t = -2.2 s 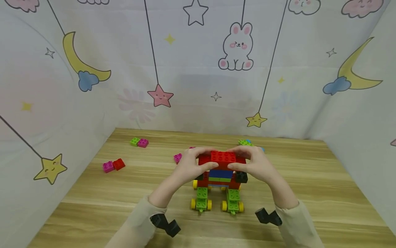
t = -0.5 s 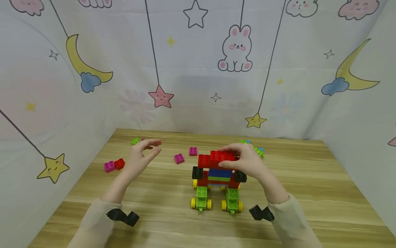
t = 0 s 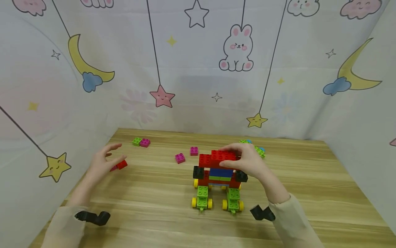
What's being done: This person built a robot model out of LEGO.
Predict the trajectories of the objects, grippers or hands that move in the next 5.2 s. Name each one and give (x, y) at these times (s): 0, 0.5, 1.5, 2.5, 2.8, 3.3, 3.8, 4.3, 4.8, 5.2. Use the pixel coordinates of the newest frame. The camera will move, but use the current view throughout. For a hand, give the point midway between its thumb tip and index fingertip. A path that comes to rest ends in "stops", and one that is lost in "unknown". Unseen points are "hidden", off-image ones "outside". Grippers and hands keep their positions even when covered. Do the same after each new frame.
magenta 2x2 building brick: (113, 168) (113, 168) (110, 165) (109, 158) (121, 149) (149, 142) (172, 142) (191, 148) (195, 154) (197, 155)
left hand: (122, 149) (110, 159) (113, 163) (110, 155) (123, 146) (150, 141) (173, 142) (191, 148) (196, 155) (198, 156)

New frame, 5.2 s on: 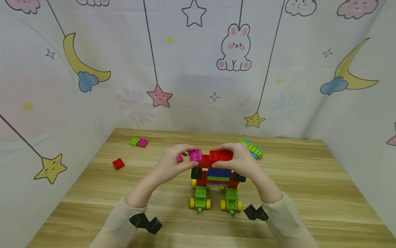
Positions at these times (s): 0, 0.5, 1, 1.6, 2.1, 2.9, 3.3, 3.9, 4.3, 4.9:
left hand: (196, 156) (196, 156) (197, 155) (198, 156) (198, 156) (187, 144) (178, 143) (174, 152) (176, 156) (177, 157)

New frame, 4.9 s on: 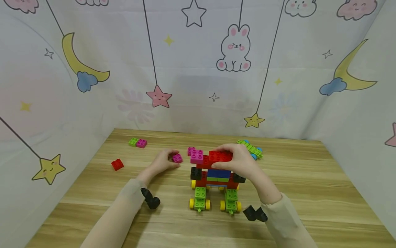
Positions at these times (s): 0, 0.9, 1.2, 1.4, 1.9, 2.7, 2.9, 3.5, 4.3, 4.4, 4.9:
magenta 2x2 building brick: (177, 158) (174, 157) (172, 153) (172, 150) (177, 143) (183, 146) (185, 147) (189, 151) stops
left hand: (177, 157) (174, 156) (172, 152) (173, 148) (178, 142) (185, 146) (187, 148) (190, 150) stops
right hand: (209, 157) (209, 157) (209, 157) (209, 157) (201, 153) (195, 155) stops

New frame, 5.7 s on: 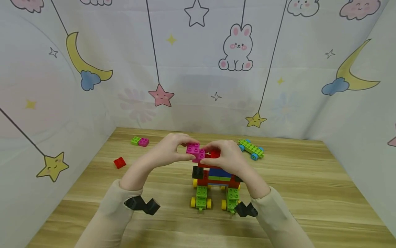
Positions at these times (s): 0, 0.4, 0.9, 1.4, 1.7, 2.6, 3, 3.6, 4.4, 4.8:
left hand: (194, 151) (194, 151) (195, 151) (194, 151) (194, 152) (188, 139) (187, 141) (191, 145) (192, 147) (192, 151)

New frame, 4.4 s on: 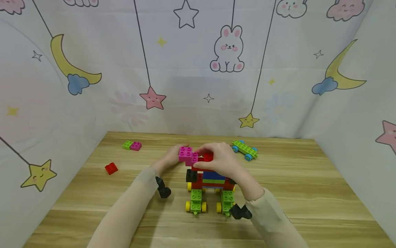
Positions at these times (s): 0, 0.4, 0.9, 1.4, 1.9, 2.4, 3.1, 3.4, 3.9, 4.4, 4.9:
magenta 2x2 building brick: hidden hidden hidden (176, 144) (173, 132) (188, 134) (219, 151) (231, 151) (237, 153) (240, 154) (242, 158)
left hand: (185, 149) (186, 153) (181, 153) (176, 144) (173, 133) (187, 135) (215, 151) (223, 150) (230, 152) (230, 154) (227, 157)
right hand: (191, 158) (191, 158) (191, 158) (191, 158) (194, 151) (202, 143) (217, 151) (228, 151) (235, 153) (235, 155) (236, 158)

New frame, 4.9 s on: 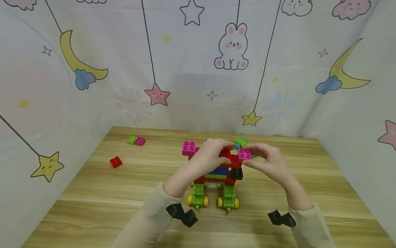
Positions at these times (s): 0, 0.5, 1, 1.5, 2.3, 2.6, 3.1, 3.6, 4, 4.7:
left hand: (230, 153) (229, 153) (229, 153) (229, 153) (229, 153) (229, 153) (230, 153) (220, 140) (182, 121) (146, 129)

